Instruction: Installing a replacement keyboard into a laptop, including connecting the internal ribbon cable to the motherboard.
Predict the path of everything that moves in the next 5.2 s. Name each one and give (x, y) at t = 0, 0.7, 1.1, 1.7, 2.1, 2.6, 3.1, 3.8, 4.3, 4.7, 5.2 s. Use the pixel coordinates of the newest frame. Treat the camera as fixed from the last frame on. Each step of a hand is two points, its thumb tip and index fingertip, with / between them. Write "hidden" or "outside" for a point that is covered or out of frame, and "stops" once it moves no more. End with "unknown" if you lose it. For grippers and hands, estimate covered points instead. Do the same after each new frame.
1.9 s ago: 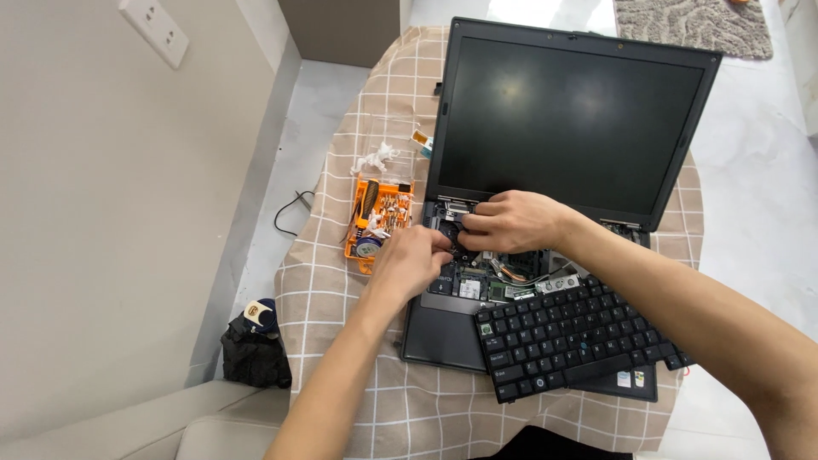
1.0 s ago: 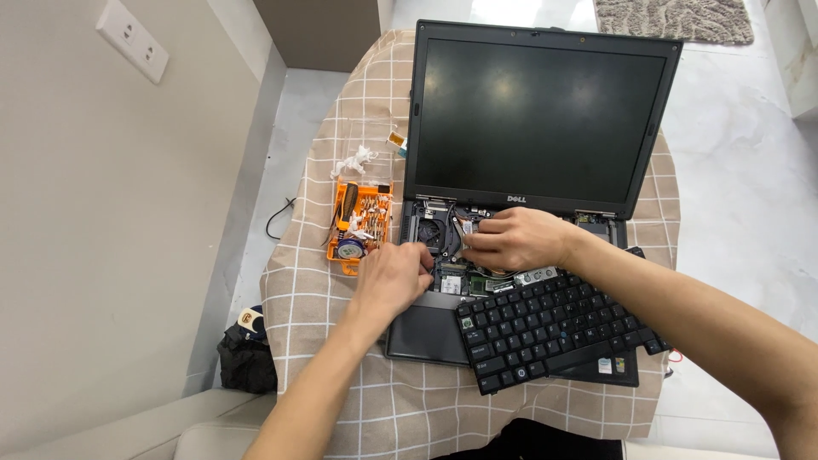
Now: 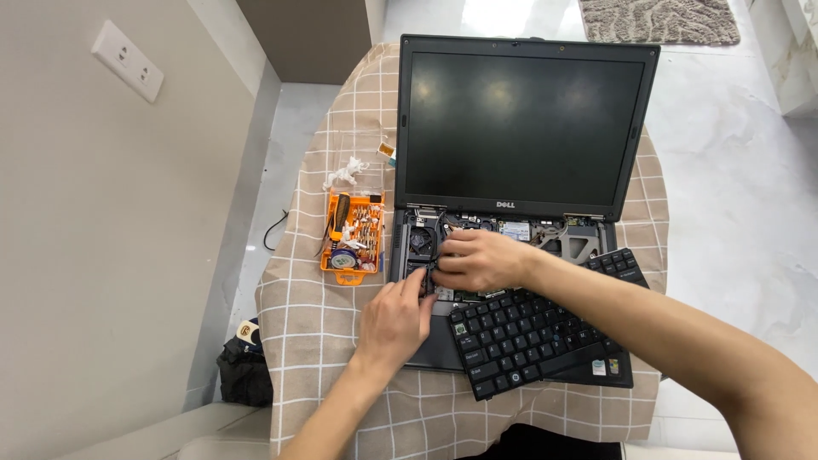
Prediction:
thin black and white antenna wires: (435, 261) (436, 268) (446, 258) (448, 259) (445, 263) (447, 268) (448, 267) (449, 268) (449, 265) stops
left hand: (432, 298)/(425, 279) (441, 306)/(429, 286) (431, 269)/(439, 246) (429, 275)/(434, 247) (433, 277)/(437, 271) (419, 269)/(433, 270) (423, 270)/(437, 270) (437, 273)/(439, 276) (436, 272)/(441, 274) (438, 269)/(444, 272) (440, 269)/(448, 267)
right hand: (437, 283)/(443, 279) (456, 296)/(449, 293) (457, 288)/(450, 288) (452, 272)/(443, 244) (454, 274)/(441, 244) (455, 277)/(439, 245) (465, 282)/(445, 244) (450, 281)/(447, 242) (459, 285)/(444, 250) (466, 290)/(451, 263) (466, 281)/(461, 258)

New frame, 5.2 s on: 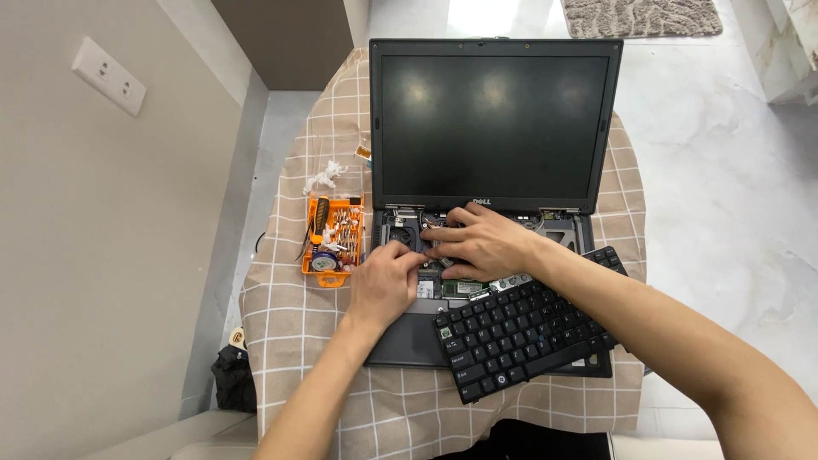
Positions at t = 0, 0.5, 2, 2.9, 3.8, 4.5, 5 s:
left hand: (414, 266)/(423, 264) (415, 224)/(421, 223) (404, 245)/(431, 240) (416, 242)/(428, 221) (422, 212)/(426, 208) (416, 218)/(423, 220) (422, 229)/(424, 224)
right hand: (439, 277)/(435, 254) (441, 275)/(437, 248) (438, 278)/(439, 258) (432, 283)/(432, 263) (433, 297)/(437, 260) (438, 283)/(438, 259) (443, 280)/(436, 261)

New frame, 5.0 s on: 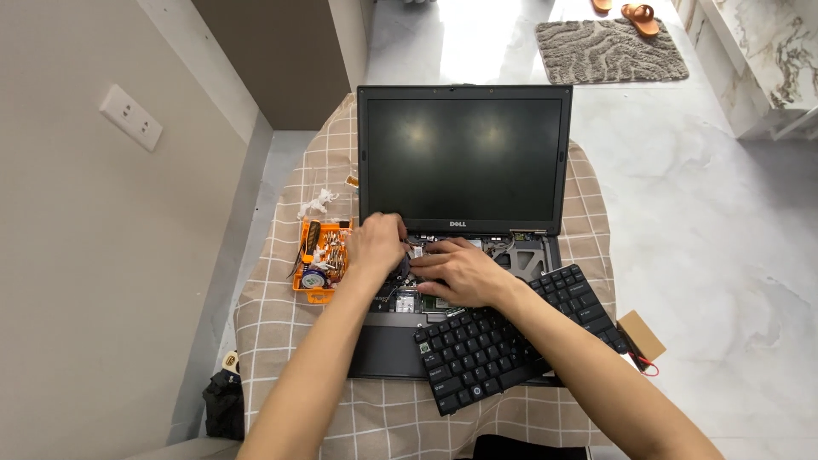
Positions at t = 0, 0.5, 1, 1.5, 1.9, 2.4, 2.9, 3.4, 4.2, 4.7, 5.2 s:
black laptop keyboard: (516, 341) (516, 341) (516, 341) (516, 341) (516, 341) (516, 341) (519, 339) (506, 340) (363, 200) (361, 213) (371, 224)
thin black and white antenna wires: (400, 281) (414, 277) (441, 293) stops
left hand: (398, 247)/(400, 243) (406, 284)/(409, 281) (413, 275)/(418, 273) (429, 290)/(422, 292) (421, 286)/(418, 292) (410, 292)/(418, 290) (434, 284)/(414, 289) (418, 302)/(414, 285) (280, 236)/(283, 234) (276, 247)/(282, 244) (289, 257)/(292, 252)
right hand: (413, 291)/(409, 275) (433, 278)/(418, 268) (466, 278)/(463, 274) (473, 283)/(473, 285) (471, 286)/(471, 284) (475, 328)/(472, 289) (537, 402)/(474, 317) (513, 386)/(481, 292) (484, 329)/(479, 271) stops

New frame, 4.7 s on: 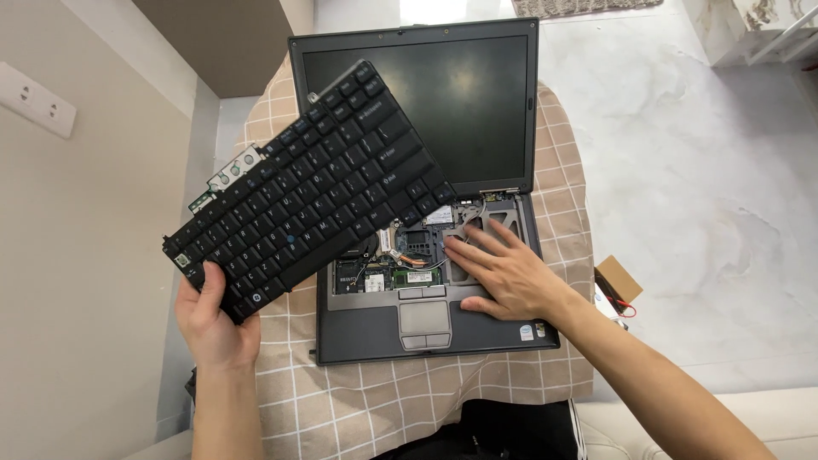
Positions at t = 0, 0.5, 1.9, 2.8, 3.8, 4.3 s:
black laptop keyboard: (311, 194) (324, 205) (325, 221) (321, 237) stops
gray cable with blue-tabbed connector: (453, 242) (453, 242) (453, 242) (453, 242) (478, 241) (474, 244)
left hand: (202, 250)/(211, 245) (222, 258)/(227, 252) (220, 276)/(220, 253) (226, 286)/(221, 263) (240, 289)/(237, 269) (241, 285)/(235, 266)
right hand: (458, 306)/(443, 252) (459, 306)/(449, 250) (467, 236)/(456, 238) (530, 237)/(522, 223) (522, 211)/(516, 200) (517, 200)/(519, 195)

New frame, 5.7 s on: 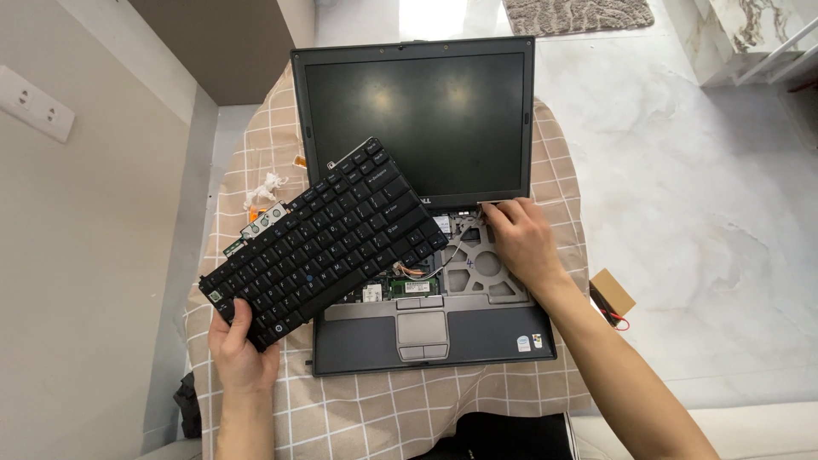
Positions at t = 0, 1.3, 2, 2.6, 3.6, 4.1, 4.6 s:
black laptop keyboard: (325, 248) (327, 246) (327, 247) (326, 245) (337, 216) (330, 200) (319, 190)
gray cable with blue-tabbed connector: hidden (470, 262) (442, 222) (449, 234) hidden hidden hidden
left hand: (241, 298)/(241, 276) (235, 287)/(236, 285) (235, 288)/(238, 286) (235, 286)/(237, 282) (249, 262)/(249, 255) (243, 247)/(249, 247) (236, 239)/(245, 239)
right hand: (501, 215)/(487, 206) (480, 258)/(474, 258) (452, 217)/(446, 217) (456, 238)/(451, 247) (446, 269)/(437, 242) (433, 281)/(431, 241) (425, 279)/(438, 241)

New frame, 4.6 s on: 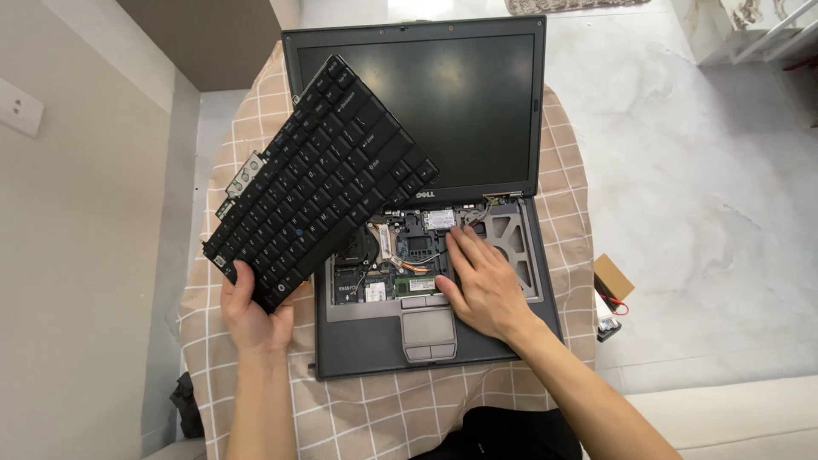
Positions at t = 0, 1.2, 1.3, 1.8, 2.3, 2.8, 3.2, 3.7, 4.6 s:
black laptop keyboard: (320, 187) (330, 177) (338, 186) (347, 202) (362, 208) (374, 223) (416, 254) (442, 280) (442, 280)
gray cable with blue-tabbed connector: hidden (428, 236) (432, 239) (434, 246) (428, 234) (456, 240) (475, 237) (528, 195) (428, 209)
left hand: (234, 245)/(243, 244) (244, 238)/(255, 238) (251, 240)/(259, 240) (273, 245)/(272, 238) (296, 245)/(262, 240) (298, 251)/(269, 242) (453, 256)/(457, 248) (504, 249)/(481, 217) (434, 226)/(421, 212)
right hand: (435, 277)/(448, 236) (450, 234)/(443, 237) (452, 239)/(446, 241) (453, 245)/(446, 247) (445, 242)/(438, 243) (470, 240)/(473, 238) (496, 225)/(494, 229) (541, 195)/(529, 200) (458, 221)/(459, 222)

